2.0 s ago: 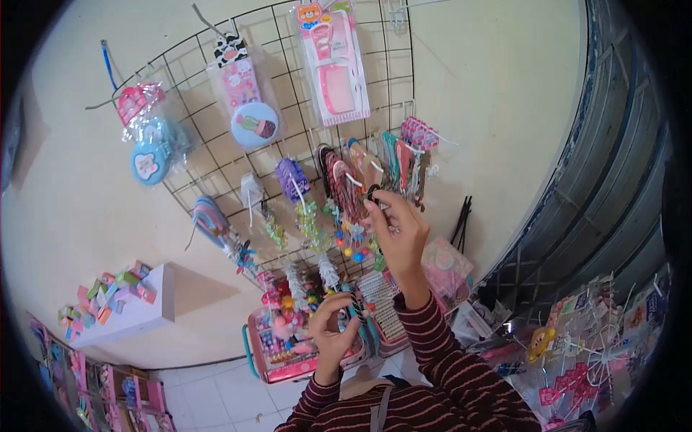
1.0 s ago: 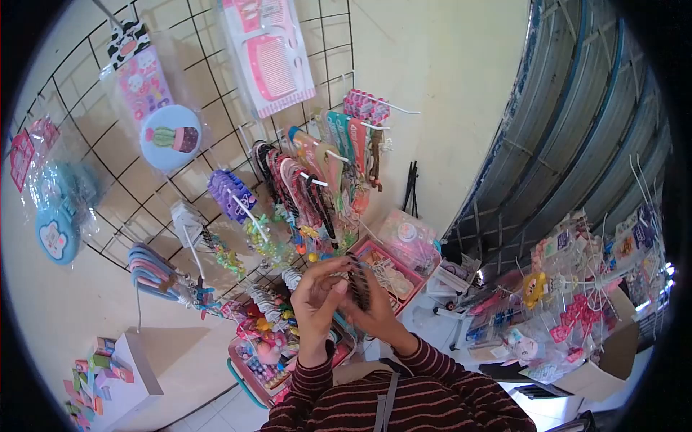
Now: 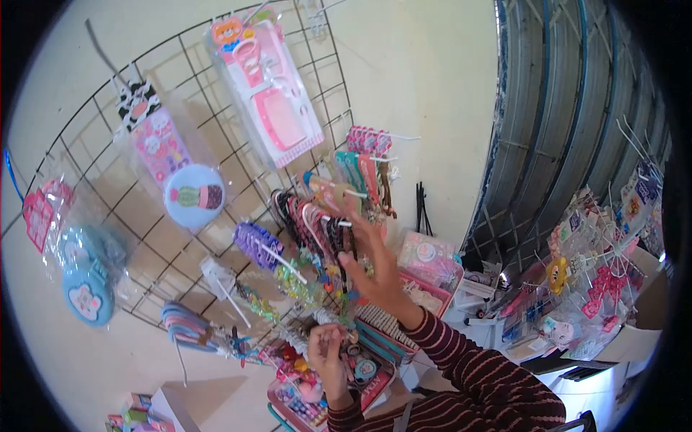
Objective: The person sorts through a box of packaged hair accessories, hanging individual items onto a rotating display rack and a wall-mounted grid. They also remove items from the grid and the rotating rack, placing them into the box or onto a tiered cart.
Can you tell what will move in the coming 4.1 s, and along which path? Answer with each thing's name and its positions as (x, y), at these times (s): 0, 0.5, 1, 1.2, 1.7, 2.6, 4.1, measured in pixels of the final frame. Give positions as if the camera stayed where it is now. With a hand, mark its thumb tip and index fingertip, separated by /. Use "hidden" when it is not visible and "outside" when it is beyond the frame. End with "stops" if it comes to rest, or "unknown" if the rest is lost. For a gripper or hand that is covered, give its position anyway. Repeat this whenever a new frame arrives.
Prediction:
left hand: (335, 331)/(335, 329) (371, 335)/(371, 332) (560, 369)/(557, 369) (615, 376)/(611, 378) unknown
right hand: (341, 257)/(355, 216) (357, 282)/(375, 241) (572, 381)/(580, 366) (603, 392)/(606, 386) unknown

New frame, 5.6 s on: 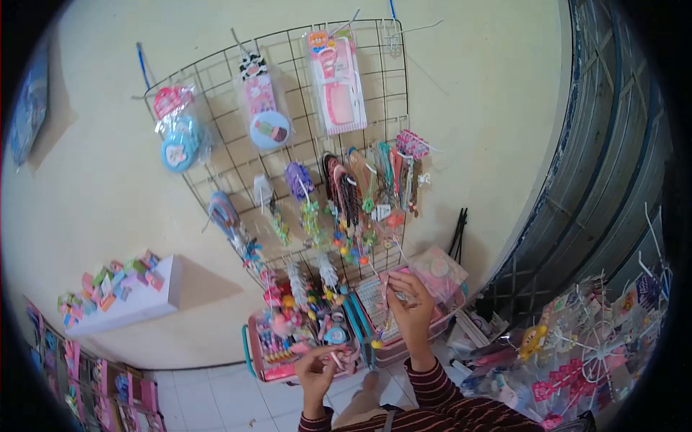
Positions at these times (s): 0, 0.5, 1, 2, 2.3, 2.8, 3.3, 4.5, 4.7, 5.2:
thin hair tie with yellow bead: (383, 315) (346, 200) hidden hidden hidden hidden hidden hidden hidden hidden
pale pink hair tie: (338, 361) (330, 297) (356, 207) hidden hidden hidden hidden hidden hidden hidden
left hand: (336, 356)/(332, 345) (332, 292)/(327, 282) (353, 204)/(351, 190) (462, 365)/(463, 358) outside unknown
right hand: (389, 288)/(392, 271) (351, 192)/(358, 174) (362, 229)/(365, 217) (460, 398)/(464, 388) outside unknown

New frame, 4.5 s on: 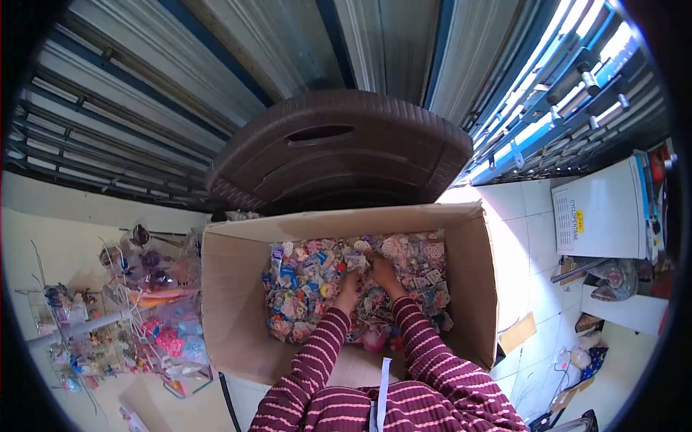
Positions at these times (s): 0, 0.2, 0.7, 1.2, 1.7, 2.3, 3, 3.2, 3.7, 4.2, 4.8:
purple-topped packet of bright clips: (356, 262) (352, 260) (364, 257) (392, 241) (314, 275) outside (121, 422) (117, 428) (127, 431) (121, 420) (118, 406)
purple-topped packet of pastel clips: hidden hidden hidden hidden hidden (219, 417) outside outside outside outside outside
left hand: (357, 268)/(360, 271) (350, 267)/(355, 272) (348, 256)/(352, 259) (341, 252)/(346, 247) (325, 260)/(325, 257) (210, 417)/(209, 410) outside outside outside outside outside
right hand: (369, 267)/(366, 256) (362, 271)/(361, 263) (369, 258)/(371, 255) (395, 237)/(393, 224) (308, 273)/(309, 254) outside (118, 422)/(107, 413) (112, 431)/(90, 405) (120, 428)/(109, 421) (114, 417)/(111, 413) outside

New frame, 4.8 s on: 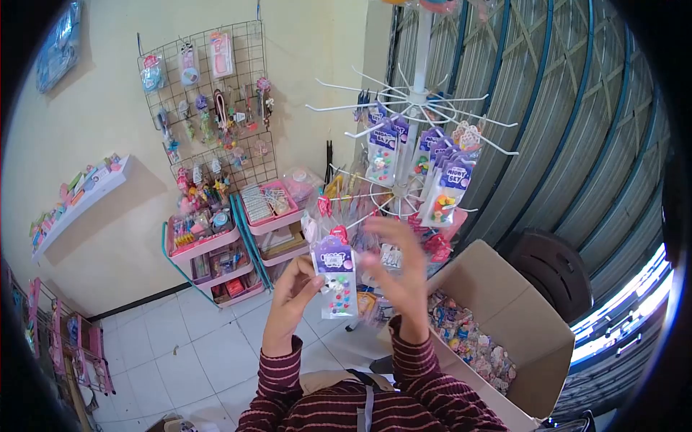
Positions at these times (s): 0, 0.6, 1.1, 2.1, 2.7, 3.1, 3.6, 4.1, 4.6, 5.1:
purple-topped packet of pastel clips: (336, 279) (338, 176) hidden hidden hidden hidden hidden (376, 157) stops
pink packet with orange charm: hidden hidden hidden hidden hidden (502, 269) (446, 312) (298, 244) (311, 246) (320, 251)
polka-dot accessory packet: hidden hidden hidden hidden hidden (506, 287) (517, 225) (426, 221) (403, 249) (423, 210)
left hand: (322, 278)/(314, 282) (281, 276)/(282, 267) (316, 278)/(315, 272) (455, 305)/(450, 296) (439, 309)/(430, 307) (498, 274)/(495, 264) (442, 326)/(439, 294) (295, 263)/(296, 244) (310, 266)/(313, 251) (323, 272)/(319, 255)
right hand: (371, 253)/(384, 231) (344, 150)/(353, 162) (384, 182)/(391, 178) (476, 320)/(476, 316) (466, 320)/(468, 322) (515, 283)/(514, 286) (528, 217)/(531, 209) (428, 232)/(455, 203) (395, 257)/(399, 264) (433, 213)/(440, 205)

